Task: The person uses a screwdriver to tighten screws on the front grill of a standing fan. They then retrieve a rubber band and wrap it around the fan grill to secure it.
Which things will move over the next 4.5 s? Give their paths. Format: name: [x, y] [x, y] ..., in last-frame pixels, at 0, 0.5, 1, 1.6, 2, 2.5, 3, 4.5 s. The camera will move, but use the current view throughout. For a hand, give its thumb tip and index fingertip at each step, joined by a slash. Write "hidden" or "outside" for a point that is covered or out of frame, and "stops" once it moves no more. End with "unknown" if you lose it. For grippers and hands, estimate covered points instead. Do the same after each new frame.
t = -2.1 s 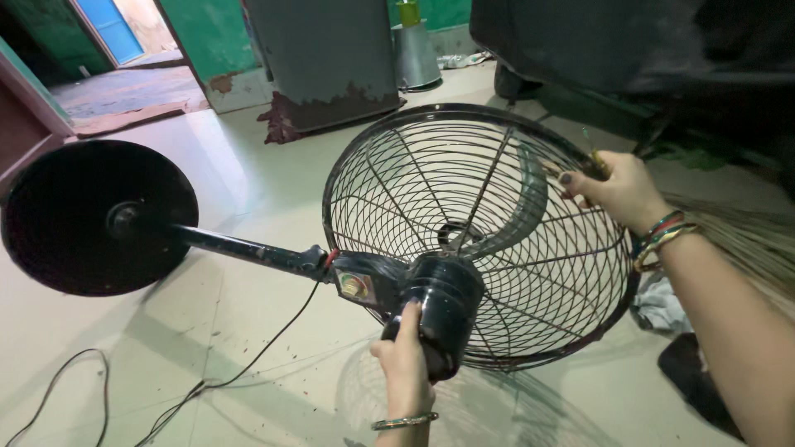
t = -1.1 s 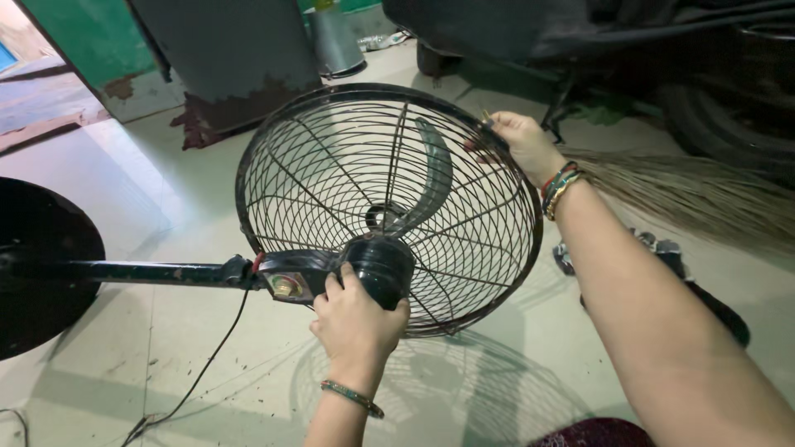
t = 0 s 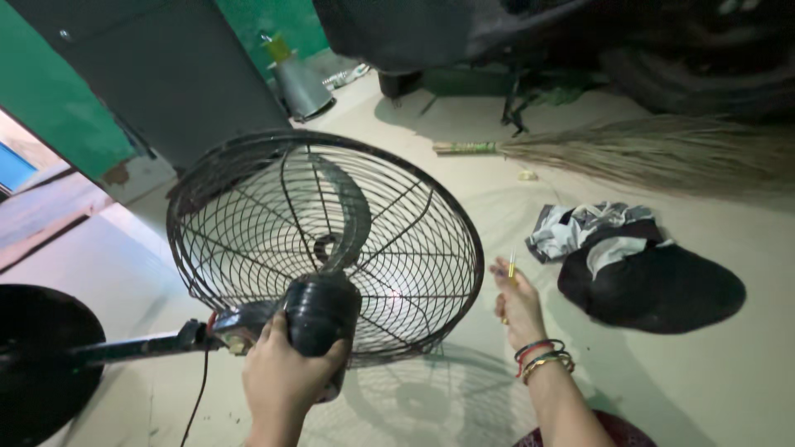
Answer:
yellow screwdriver: [511, 276] [492, 281] [496, 282] [501, 282] [503, 281] [501, 282] [496, 292] [495, 302]
left hand: [341, 344]/[277, 313] [338, 342]/[267, 306] [352, 188]/[310, 101] [366, 183]/[327, 142] [363, 180]/[325, 134] [358, 143]/[340, 140] [353, 145]/[330, 138] [330, 153]/[338, 142]
right hand: [498, 273]/[494, 265] [478, 273]/[476, 275] [482, 276]/[483, 279] [486, 279]/[485, 283] [489, 280]/[489, 272] [491, 278]/[488, 280] [481, 285]/[478, 281] [483, 284]/[481, 285]

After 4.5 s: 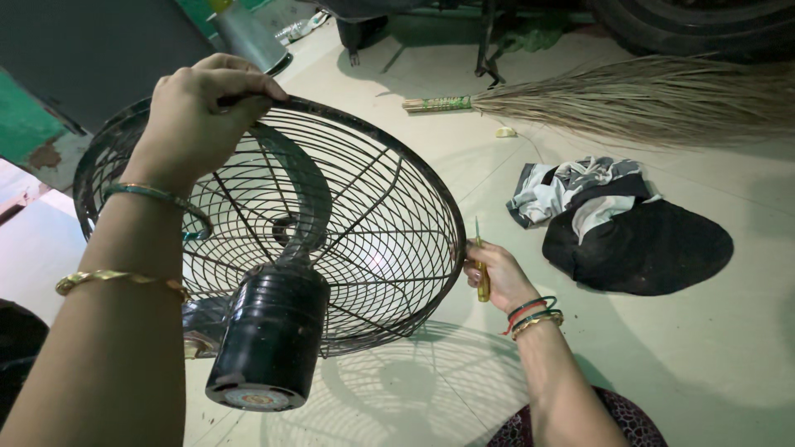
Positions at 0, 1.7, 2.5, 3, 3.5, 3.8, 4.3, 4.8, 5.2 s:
black standing fan: [283, 278] [290, 259] [347, 215] [316, 255] [278, 262] [284, 275] stops
yellow screwdriver: [481, 267] [475, 256] [485, 240] [495, 236] [507, 228] [498, 244] [493, 245] stops
right hand: [468, 249]/[465, 250] [457, 261]/[446, 257] [454, 243]/[446, 227] [469, 255]/[482, 230] [508, 240]/[508, 218] [501, 250]/[506, 236] [496, 251]/[494, 236] [494, 250]/[492, 236] [490, 250]/[487, 236]

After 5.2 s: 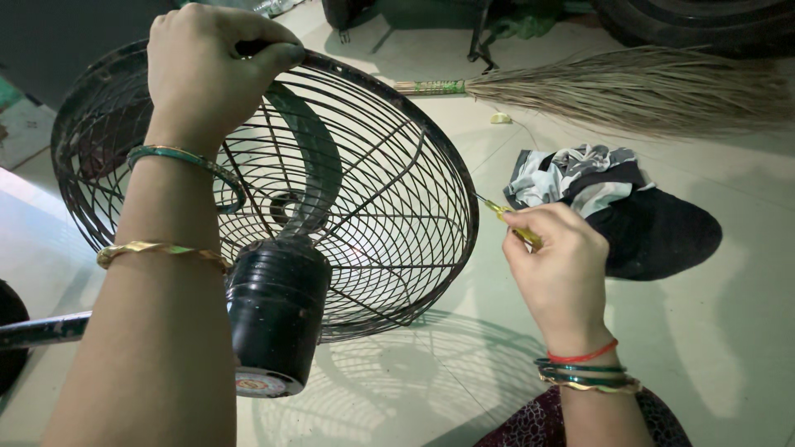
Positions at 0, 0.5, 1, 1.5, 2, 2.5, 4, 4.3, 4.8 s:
yellow screwdriver: [511, 220] [506, 220] [501, 224] [502, 226] [498, 225] [498, 227] [492, 220] [499, 217] [496, 226]
right hand: [511, 228]/[510, 212] [509, 230]/[507, 213] [502, 227]/[507, 220] [502, 235]/[514, 222] [499, 231]/[509, 221] [491, 234]/[502, 230] [497, 237]/[496, 215] [514, 219]/[515, 232] [491, 234]/[507, 229]

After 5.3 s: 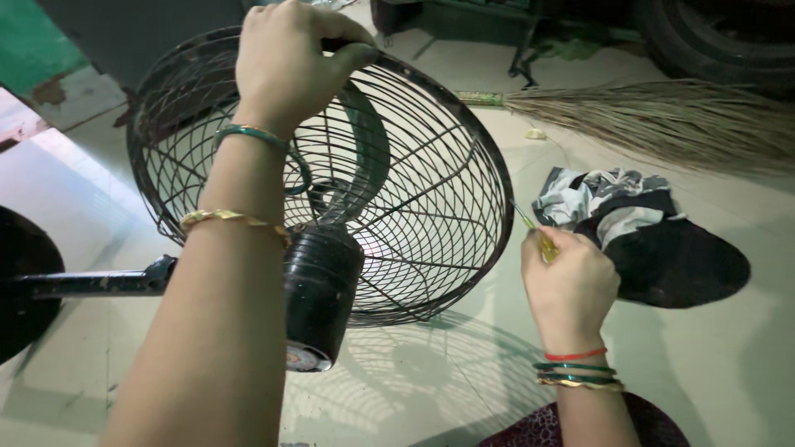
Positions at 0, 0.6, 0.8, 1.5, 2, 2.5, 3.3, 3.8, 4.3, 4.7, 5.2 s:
right hand: [534, 232]/[542, 230] [529, 239]/[546, 226] [528, 235]/[537, 231] [526, 235]/[540, 225] [550, 245]/[560, 230] [548, 246]/[556, 230] [548, 243]/[548, 226] [535, 239]/[538, 224] [529, 237]/[555, 228] [547, 250]/[546, 234] [539, 242]/[538, 223]

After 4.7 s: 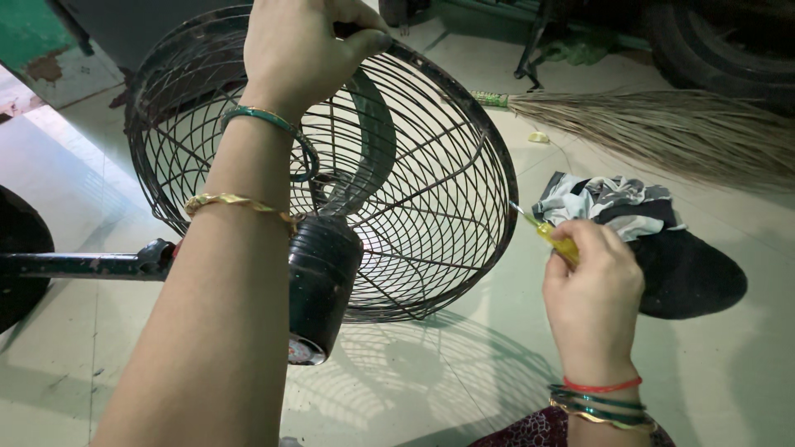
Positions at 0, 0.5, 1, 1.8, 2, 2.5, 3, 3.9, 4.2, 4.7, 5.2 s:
right hand: [557, 254]/[557, 239] [550, 246]/[550, 227] [550, 240]/[557, 226] [540, 241]/[556, 239] [540, 240]/[555, 242] [547, 241]/[556, 228] [543, 240]/[551, 227] [547, 233]/[554, 239] [543, 238]/[552, 227] [543, 240]/[555, 236] [540, 244]/[564, 232]

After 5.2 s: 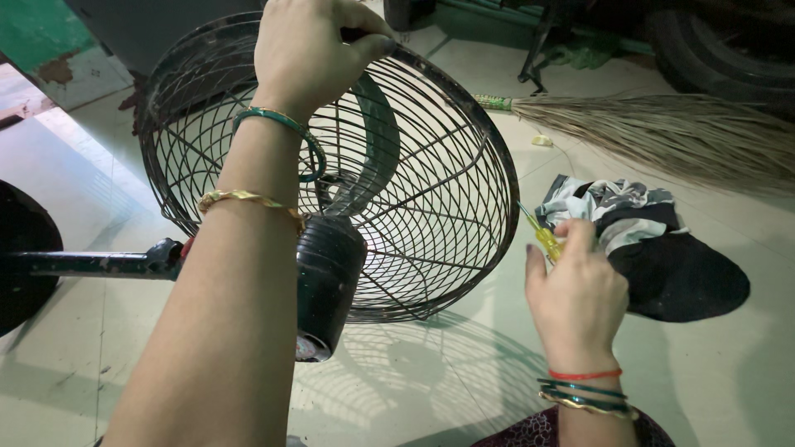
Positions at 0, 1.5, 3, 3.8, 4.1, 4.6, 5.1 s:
yellow screwdriver: [545, 237] [547, 235] [542, 232] [551, 226] [566, 223] [538, 242] [538, 244]
right hand: [538, 245]/[561, 233] [542, 237]/[555, 235] [541, 231]/[553, 227] [556, 240]/[563, 225] [568, 238]/[581, 227] [539, 251]/[546, 231] [536, 251]/[539, 232]

